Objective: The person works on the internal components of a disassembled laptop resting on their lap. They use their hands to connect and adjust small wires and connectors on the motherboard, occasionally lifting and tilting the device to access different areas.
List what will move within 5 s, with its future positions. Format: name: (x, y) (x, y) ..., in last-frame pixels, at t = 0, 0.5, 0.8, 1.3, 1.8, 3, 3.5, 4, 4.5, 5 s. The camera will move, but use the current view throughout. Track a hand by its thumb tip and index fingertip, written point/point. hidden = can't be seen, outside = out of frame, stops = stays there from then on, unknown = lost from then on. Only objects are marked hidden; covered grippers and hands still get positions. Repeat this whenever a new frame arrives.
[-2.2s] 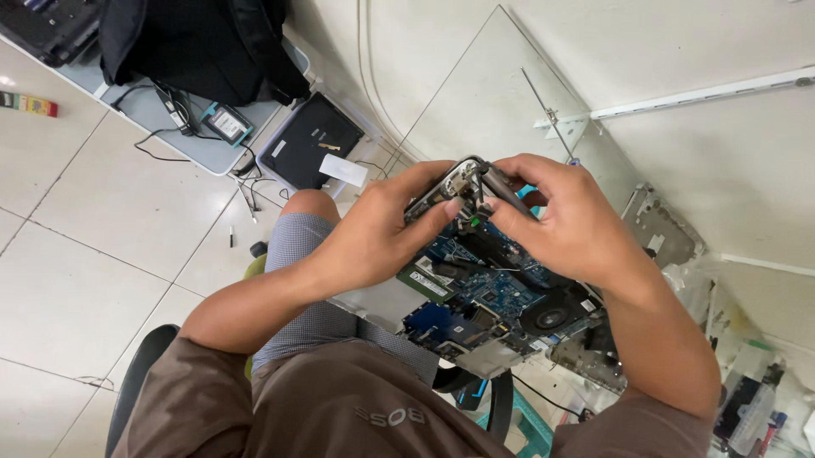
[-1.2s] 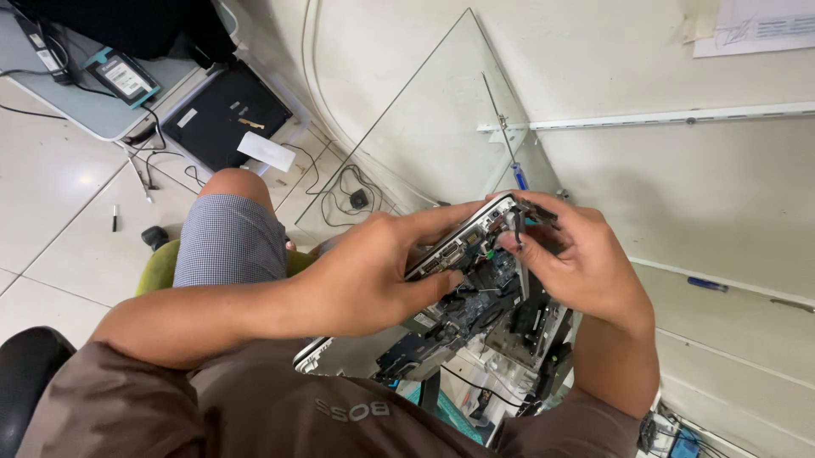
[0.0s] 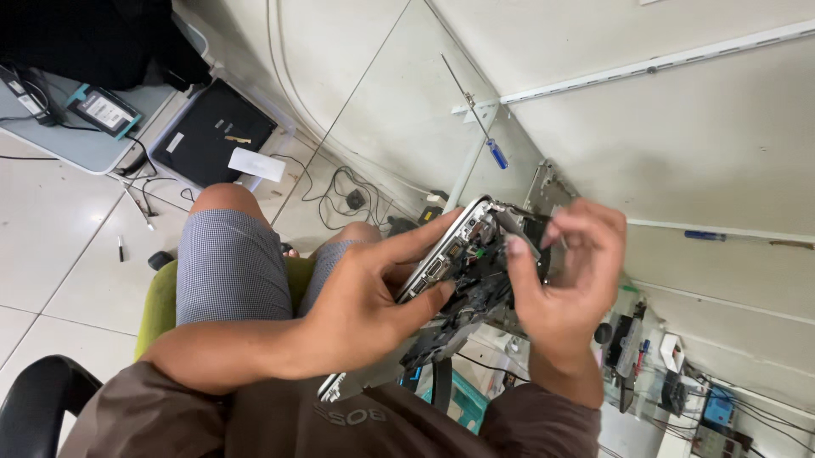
opened silver laptop with exposed motherboard: (456, 293) (465, 310) (460, 310) (458, 309) (459, 312) (494, 250) (492, 252) (491, 253) (492, 255) (497, 259)
left hand: (448, 287)/(464, 214) (467, 305)/(471, 230) (465, 307)/(469, 229) (458, 303)/(461, 225) (454, 306)/(458, 229) (452, 176)/(451, 125) (437, 185)/(449, 145) (444, 188)/(442, 149) (438, 200)/(456, 161) (479, 212)/(456, 154)
right hand: (522, 236)/(558, 223) (640, 390)/(552, 342) (654, 383)/(559, 337) (646, 392)/(563, 336) (675, 328)/(578, 302) (550, 279)/(593, 280) (542, 293)/(592, 292) (535, 295)/(588, 293) stops

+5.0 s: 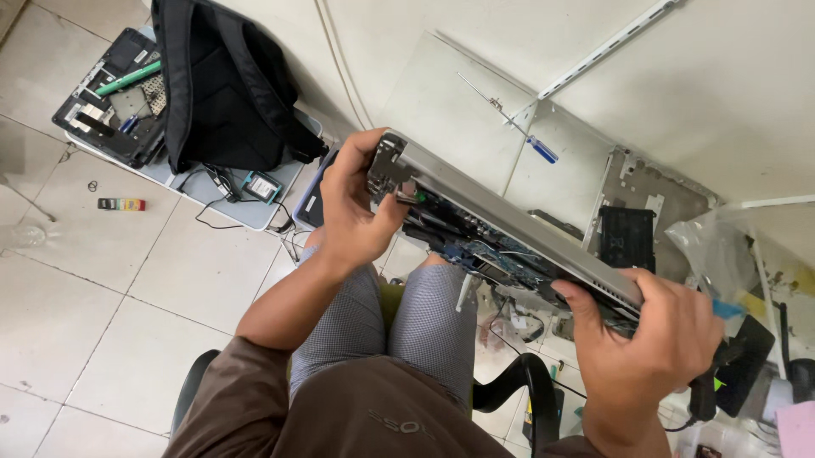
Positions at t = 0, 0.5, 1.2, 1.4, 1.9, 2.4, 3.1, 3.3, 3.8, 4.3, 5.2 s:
opened silver laptop with exposed motherboard: (494, 244) (490, 252) (476, 213) (462, 209) stops
left hand: (399, 186)/(399, 147) (399, 207)/(389, 169) (404, 133)/(379, 106) (384, 155)/(366, 121) (394, 148)/(372, 127) (384, 221)/(366, 134) (391, 287)/(376, 180) (385, 290)/(377, 178) (387, 278)/(378, 181) (367, 261)/(375, 157) (410, 148)/(404, 127)
right hand: (552, 287)/(630, 278) (555, 287)/(622, 263) (598, 226)/(619, 210) (561, 200)/(599, 191) (538, 208)/(576, 210) (538, 200)/(572, 209) (419, 144)/(416, 137) (414, 144)/(409, 136) (416, 142)/(414, 143) (409, 149)/(413, 146) (423, 160)/(416, 144)

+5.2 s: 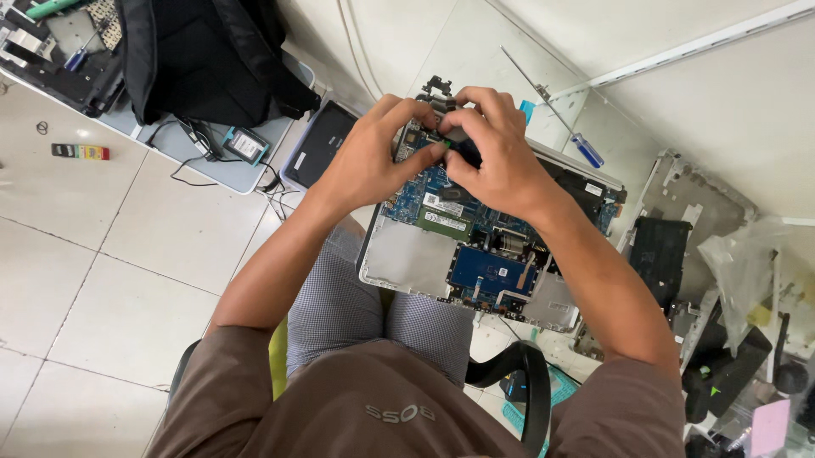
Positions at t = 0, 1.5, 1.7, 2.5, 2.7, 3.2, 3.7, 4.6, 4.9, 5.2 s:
opened silver laptop with exposed motherboard: (486, 219) (490, 221) (490, 223) (486, 235) (484, 232) (479, 222) (484, 235) stops
left hand: (441, 145)/(437, 118) (442, 144)/(438, 113) (425, 212)/(405, 109) (392, 314)/(384, 220) (397, 297)/(382, 220) (397, 290)/(380, 214) (381, 297)/(382, 211) (363, 128)/(361, 119) (272, 264)/(252, 253) (292, 295)/(275, 304)
right hand: (451, 154)/(445, 135) (456, 152)/(448, 136) (473, 133)/(467, 113) (462, 95)/(455, 64) (448, 93)/(448, 72) (445, 116)/(434, 97) (453, 131)/(456, 111) (476, 159)/(471, 135) (586, 286)/(583, 270) (588, 357)/(583, 336)

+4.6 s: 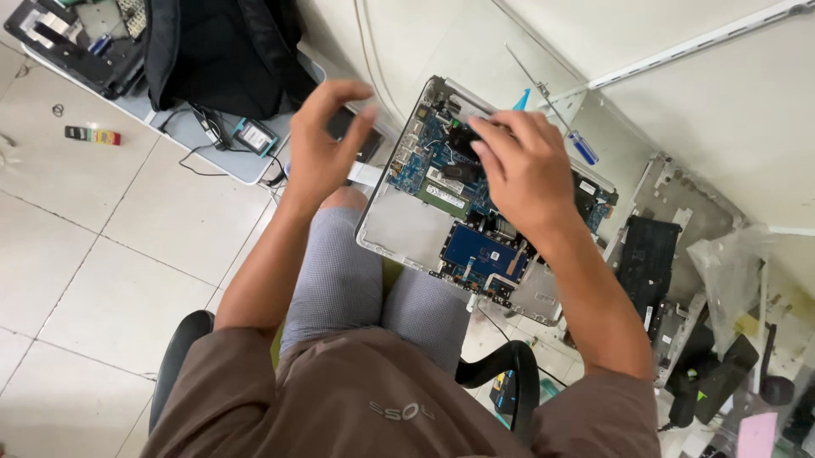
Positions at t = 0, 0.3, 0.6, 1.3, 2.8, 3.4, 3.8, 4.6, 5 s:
left hand: (372, 104)/(370, 96) (273, 246)/(254, 235) (289, 282)/(272, 292) (283, 286)/(269, 307) (415, 139)/(415, 96) (400, 187)/(383, 140) (409, 220)/(385, 109) (418, 190)/(401, 147) (416, 186)/(411, 149)
right hand: (476, 143)/(472, 119) (574, 264)/(573, 251) (575, 338)/(571, 320) (605, 321)/(591, 309) (510, 169)/(521, 137) (467, 149)/(472, 120) (424, 140)/(421, 121) (425, 139)/(425, 137) (427, 136)/(430, 140)

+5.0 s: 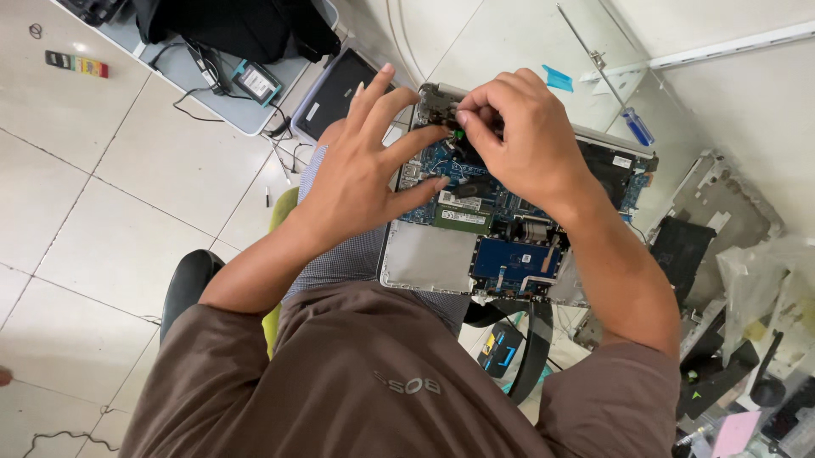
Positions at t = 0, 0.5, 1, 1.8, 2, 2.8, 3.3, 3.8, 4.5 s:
left hand: (448, 177)/(446, 134) (442, 176)/(430, 122) stops

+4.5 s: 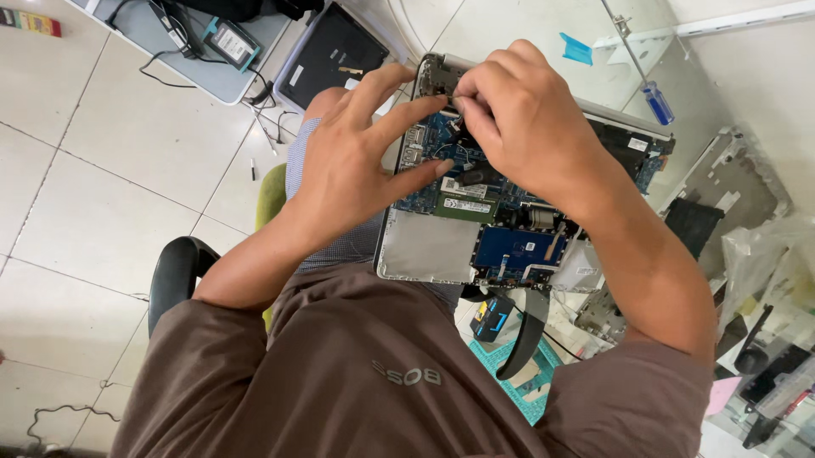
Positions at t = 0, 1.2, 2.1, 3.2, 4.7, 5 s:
left hand: (450, 157)/(438, 102) (449, 155)/(428, 101) (448, 161)/(430, 98) (450, 159)/(443, 101) (447, 165)/(420, 57) (446, 163)/(418, 50)
right hand: (462, 98)/(469, 99) (462, 100)/(470, 101) (460, 105)/(469, 103) (465, 118)/(463, 104) (449, 89)/(466, 57) (460, 85)/(464, 56)

